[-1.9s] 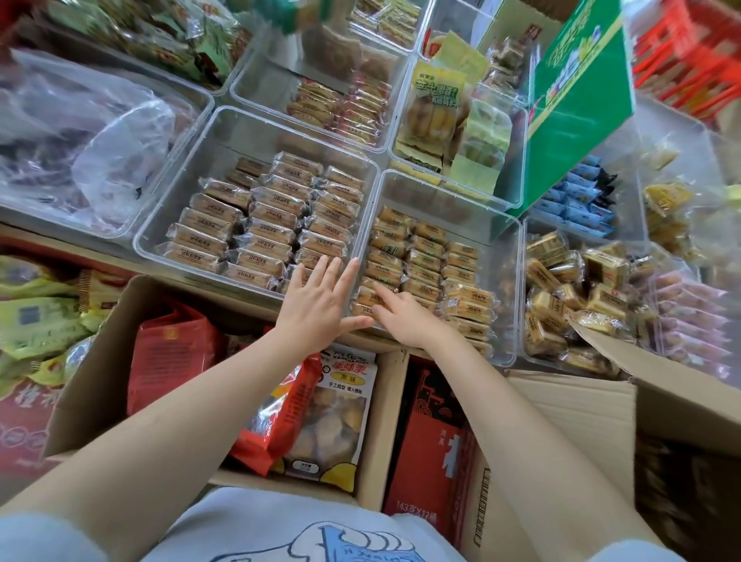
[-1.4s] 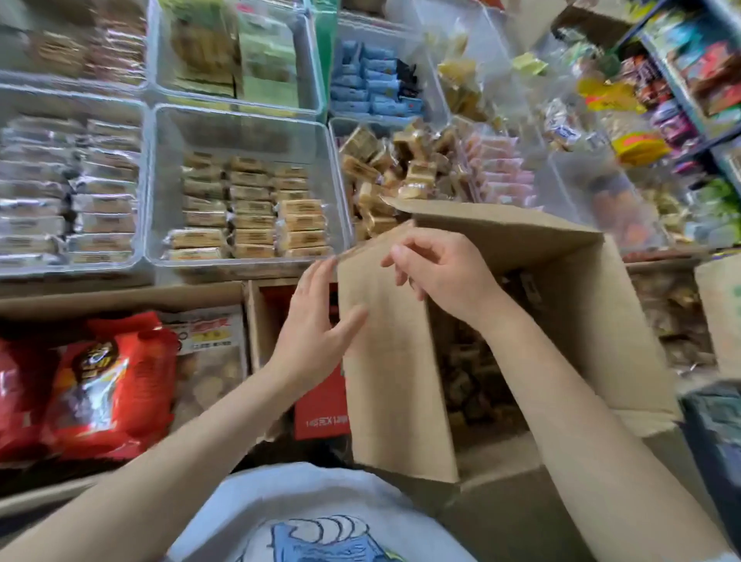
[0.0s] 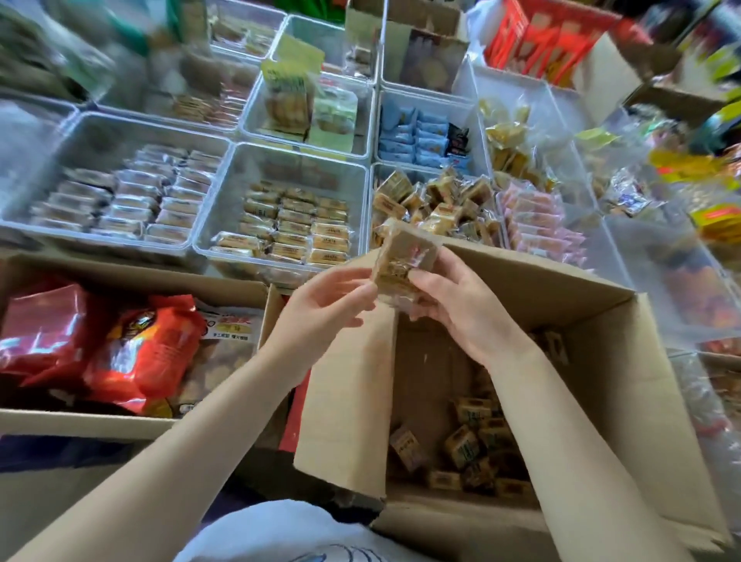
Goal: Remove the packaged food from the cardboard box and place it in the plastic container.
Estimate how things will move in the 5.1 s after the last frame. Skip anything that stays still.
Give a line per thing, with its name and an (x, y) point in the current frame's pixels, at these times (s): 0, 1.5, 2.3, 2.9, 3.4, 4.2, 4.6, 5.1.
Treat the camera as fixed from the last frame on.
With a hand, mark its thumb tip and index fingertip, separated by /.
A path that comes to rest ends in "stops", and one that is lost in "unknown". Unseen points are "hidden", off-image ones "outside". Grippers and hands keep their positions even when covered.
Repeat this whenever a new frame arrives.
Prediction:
large open cardboard box: (498, 394) (498, 394) (498, 394) (519, 388) (516, 377) (486, 356) stops
brown wrapped snack packet: (405, 267) (92, 165) (98, 164) stops
brown wrapped snack packet: (406, 447) (406, 447) (406, 447) (406, 447) (411, 450) (291, 215) (105, 146) (90, 133)
left hand: (377, 287)/(374, 270) (66, 217)/(74, 213) (202, 261)/(214, 268) (404, 358)/(387, 296) (410, 355)/(389, 296) (278, 275)/(278, 246) (79, 215)/(68, 193) (80, 204)/(73, 181)
right hand: (410, 271)/(399, 253) (100, 162)/(108, 162) (240, 205)/(240, 221) (426, 385)/(423, 388) (396, 448)/(400, 449) (314, 231)/(327, 219) (133, 166)/(140, 154) (104, 143)/(110, 132)

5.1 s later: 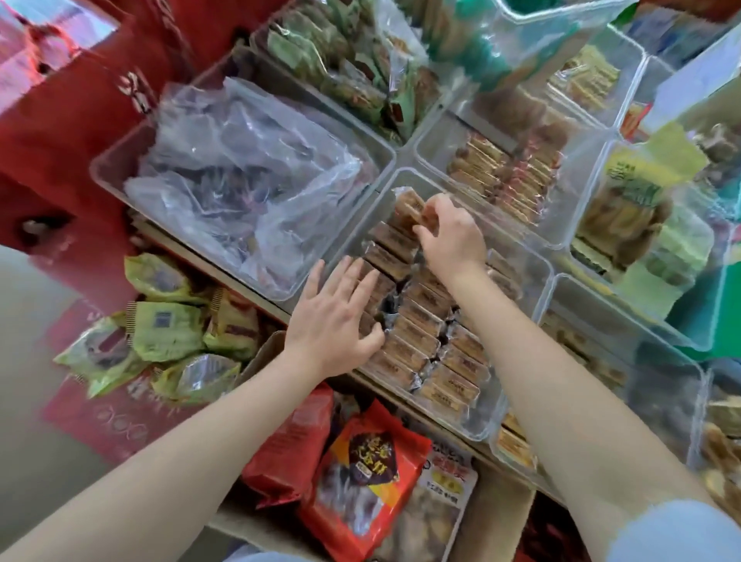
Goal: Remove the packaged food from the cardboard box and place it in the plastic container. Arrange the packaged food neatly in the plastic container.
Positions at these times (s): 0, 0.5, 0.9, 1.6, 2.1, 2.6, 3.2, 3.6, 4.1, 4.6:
brown wrapped snack packet: (410, 210) (403, 227) stops
yellow snack packet with pale green label: hidden hidden hidden hidden outside outside (601, 463) (514, 396) (516, 417) (528, 402)
left hand: (380, 323)/(371, 269) (379, 322)/(373, 276) (460, 409)/(453, 376) outside outside outside (608, 513)/(583, 419) (528, 475)/(511, 383) (531, 475)/(516, 384) outside
right hand: (419, 226)/(430, 214) (398, 266)/(407, 232) (568, 491)/(554, 474) outside outside outside (637, 503)/(643, 489) (534, 415)/(522, 388) (515, 440)/(532, 388) outside

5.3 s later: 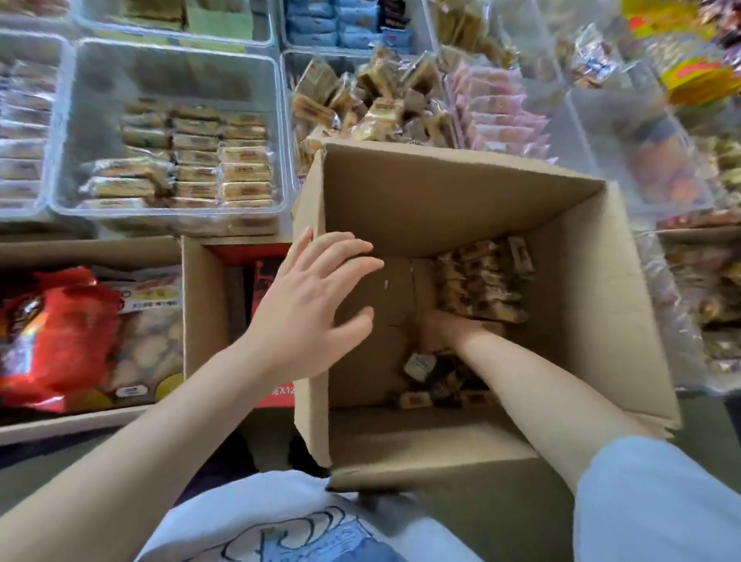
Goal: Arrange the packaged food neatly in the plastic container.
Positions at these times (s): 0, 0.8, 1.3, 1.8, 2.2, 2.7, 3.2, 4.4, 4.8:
large open cardboard box: (475, 307) (482, 299) (466, 300) (466, 300) (466, 300) (466, 300) (472, 320) (464, 297) (464, 297)
yellow snack packet with pale green label: hidden (387, 347) (282, 119) (176, 194) (179, 204) stops
yellow snack packet with pale green label: hidden hidden hidden hidden hidden hidden hidden (144, 127) (171, 155)
left hand: (374, 300)/(382, 264) (372, 296)/(381, 255) (196, 215)/(161, 157) (143, 259)/(98, 188) (138, 259)/(94, 187) (267, 262)/(278, 200) (379, 319)/(388, 308) (82, 90)/(72, 67) (104, 239)/(108, 203)
right hand: (423, 347)/(418, 339) (397, 356)/(388, 340) (281, 129)/(282, 112) (192, 186)/(179, 184) (173, 196)/(185, 203) (314, 177)/(330, 236) (418, 332)/(411, 322) (146, 130)/(153, 120) (175, 161)/(173, 144)

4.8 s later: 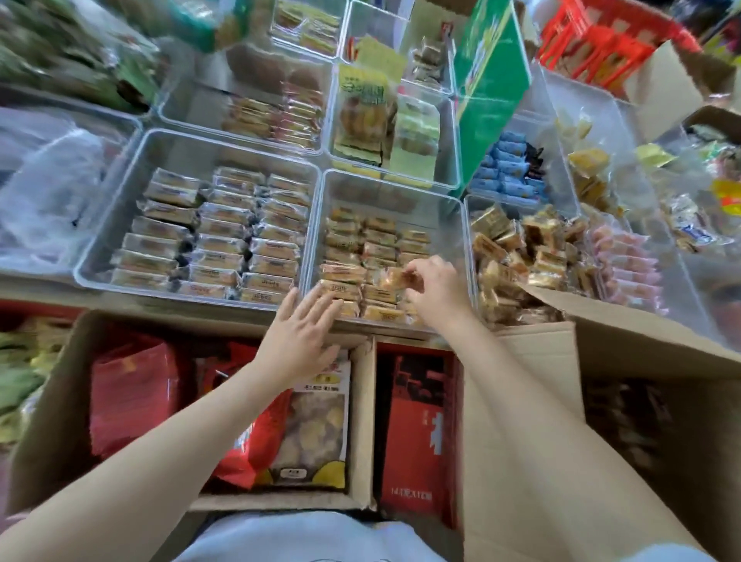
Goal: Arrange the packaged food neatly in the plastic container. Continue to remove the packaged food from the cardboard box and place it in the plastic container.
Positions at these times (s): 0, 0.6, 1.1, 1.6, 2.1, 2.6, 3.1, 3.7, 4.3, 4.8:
large open cardboard box: (608, 429) (608, 429) (608, 429) (616, 444) (611, 440) (607, 440) (607, 440) (607, 440) (607, 440) (598, 446)
yellow snack packet with pale green label: (396, 278) (374, 294) (383, 297) stops
yellow snack packet with pale green label: (561, 499) (561, 499) (561, 499) (561, 499) (537, 483) (645, 376) (421, 253) (373, 282) (382, 281) (382, 281)
left hand: (338, 342)/(333, 306) (339, 353)/(341, 296) (552, 444)/(544, 396) (625, 490)/(615, 488) (630, 491)/(618, 473) (504, 386)/(500, 343) (336, 354)/(340, 291) (333, 354)/(337, 291) (473, 392)/(466, 347) (636, 493)/(626, 483)
right hand: (408, 288)/(405, 272) (368, 287)/(383, 292) (640, 416)/(629, 434) (547, 476)/(536, 463) (538, 480)/(528, 467) (664, 384)/(651, 356) (428, 266)/(436, 236) (391, 284)/(376, 275) (620, 353)/(597, 355) (583, 466)/(571, 456)

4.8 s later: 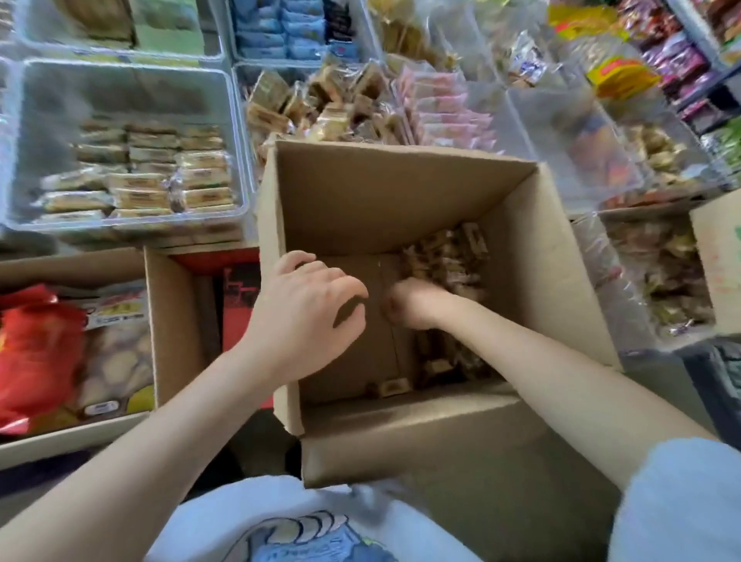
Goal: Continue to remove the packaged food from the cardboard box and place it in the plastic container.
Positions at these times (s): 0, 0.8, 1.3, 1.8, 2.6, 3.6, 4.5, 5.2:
large open cardboard box: (428, 295) (433, 286) (427, 279) (427, 279) (427, 279) (427, 279) (419, 291) (421, 276)
yellow snack packet with pale green label: (394, 387) (401, 387) (321, 170) (72, 89) (76, 166) stops
left hand: (359, 305)/(362, 302) (350, 298)/(353, 298) (203, 226)/(195, 186) (38, 178)/(30, 142) (36, 183)/(23, 141) (40, 186)/(38, 161) (361, 307)/(357, 293) (358, 277)/(335, 232)
right hand: (394, 314)/(389, 310) (391, 386)/(389, 383) (304, 121)/(274, 182) (22, 37)/(70, 99) (49, 160)/(72, 169) (60, 143)/(71, 139) (434, 306)/(433, 296) (399, 250)/(366, 250)

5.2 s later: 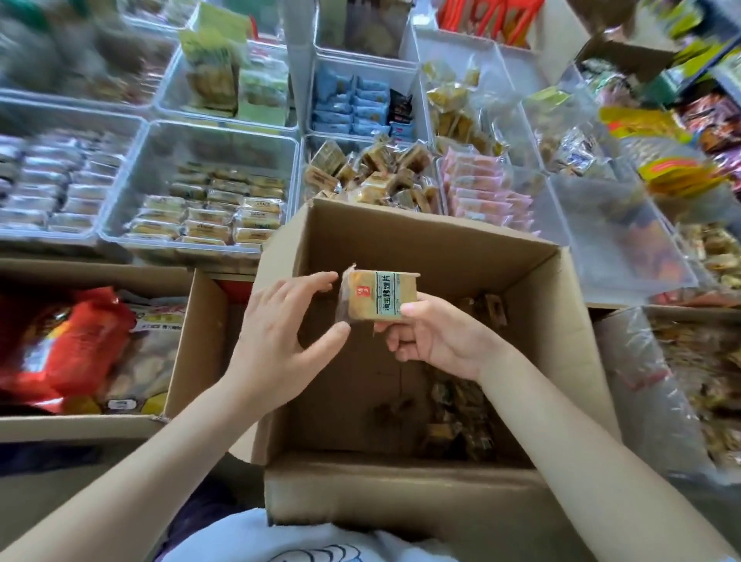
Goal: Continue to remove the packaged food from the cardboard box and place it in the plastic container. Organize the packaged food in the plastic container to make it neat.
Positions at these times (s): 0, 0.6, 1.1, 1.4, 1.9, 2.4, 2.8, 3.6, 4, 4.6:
large open cardboard box: (423, 353) (423, 353) (423, 353) (423, 353) (423, 353) (423, 353) (444, 353) (442, 354) (435, 342) (435, 342)
yellow snack packet with pale green label: (380, 294) (192, 241) (175, 178) (205, 198) (203, 203) (209, 199) stops
brown wrapped snack packet: hidden hidden hidden hidden hidden hidden (336, 413) (346, 343) (199, 239) outside
left hand: (348, 322)/(341, 280) (163, 246)/(163, 195) (114, 227)/(102, 200) (108, 224)/(98, 197) (110, 225)/(98, 198) (182, 261)/(175, 221) (300, 347)/(320, 302) (295, 343)/(315, 298) (264, 295)/(271, 259) (8, 202)/(4, 159)
right hand: (397, 306)/(370, 301) (199, 244)/(198, 217) (170, 183)/(182, 168) (211, 191)/(210, 189) (207, 213)/(203, 185) (286, 221)/(279, 222) (391, 363)/(388, 362) (359, 337)/(350, 338) (329, 215)/(260, 253) (32, 167)/(18, 190)

